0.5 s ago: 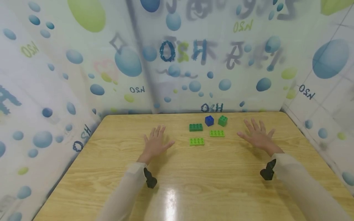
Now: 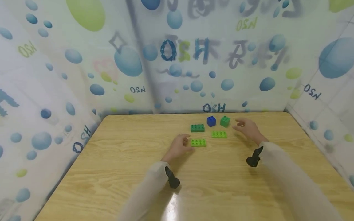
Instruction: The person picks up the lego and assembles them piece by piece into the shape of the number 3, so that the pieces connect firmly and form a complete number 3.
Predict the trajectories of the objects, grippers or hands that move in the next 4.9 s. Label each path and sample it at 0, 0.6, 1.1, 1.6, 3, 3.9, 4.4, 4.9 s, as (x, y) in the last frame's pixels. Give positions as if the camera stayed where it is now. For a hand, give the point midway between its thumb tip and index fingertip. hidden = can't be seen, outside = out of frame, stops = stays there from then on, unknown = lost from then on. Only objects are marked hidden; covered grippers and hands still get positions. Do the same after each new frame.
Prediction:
green square lego brick: (225, 122) (224, 121) (226, 122) (220, 129) (204, 139) stops
right hand: (231, 123) (223, 120) (224, 120) (217, 126) (201, 137) stops

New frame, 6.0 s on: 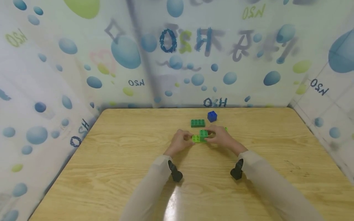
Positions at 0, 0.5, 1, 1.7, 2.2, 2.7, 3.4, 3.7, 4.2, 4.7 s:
dark green long lego brick: (198, 123) (198, 123) (198, 123) (197, 123) (198, 123) (199, 121) (199, 126) (200, 129) stops
right hand: (201, 134) (204, 128) (200, 119) (197, 123) (198, 123) (200, 121) (201, 126) (201, 129) stops

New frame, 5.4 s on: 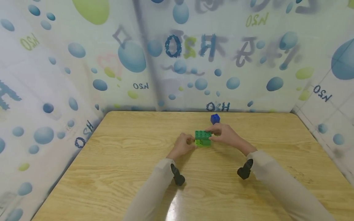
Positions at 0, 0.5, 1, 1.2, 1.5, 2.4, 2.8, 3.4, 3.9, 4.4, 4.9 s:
right hand: (204, 135) (204, 135) (203, 135) (203, 136) (204, 136) (204, 136) (204, 136) (205, 133) (219, 127) (223, 126) (218, 118)

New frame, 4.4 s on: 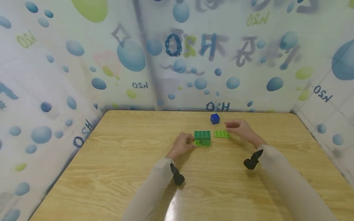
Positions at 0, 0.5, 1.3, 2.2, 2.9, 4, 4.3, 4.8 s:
blue square lego brick: (215, 119) (215, 119) (214, 119) (217, 118) (218, 118) (208, 130) stops
right hand: (223, 126) (218, 118) (213, 117) (215, 116) (216, 115) (205, 127) stops

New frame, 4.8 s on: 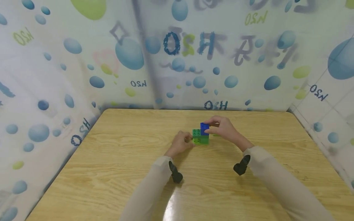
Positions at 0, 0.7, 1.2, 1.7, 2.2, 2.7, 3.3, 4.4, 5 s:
lime green flat lego plate: (219, 133) (219, 133) (219, 133) (219, 133) (220, 133) (220, 132) (220, 131) (217, 120) (207, 123)
right hand: (201, 127) (203, 126) (210, 121) (221, 126) (220, 131) (220, 132) (220, 131) (217, 121) (208, 122)

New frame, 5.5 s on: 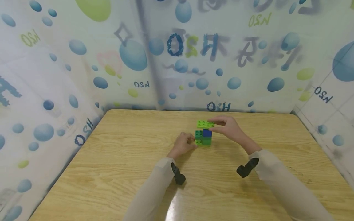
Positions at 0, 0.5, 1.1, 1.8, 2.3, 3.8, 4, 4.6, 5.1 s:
left hand: (194, 143) (193, 143) (193, 143) (193, 143) (194, 143) (192, 136) (194, 136) (195, 135) (196, 133)
right hand: (206, 124) (203, 125) (204, 125) (203, 125) (204, 126) (210, 133) (208, 135) (209, 134) (210, 131)

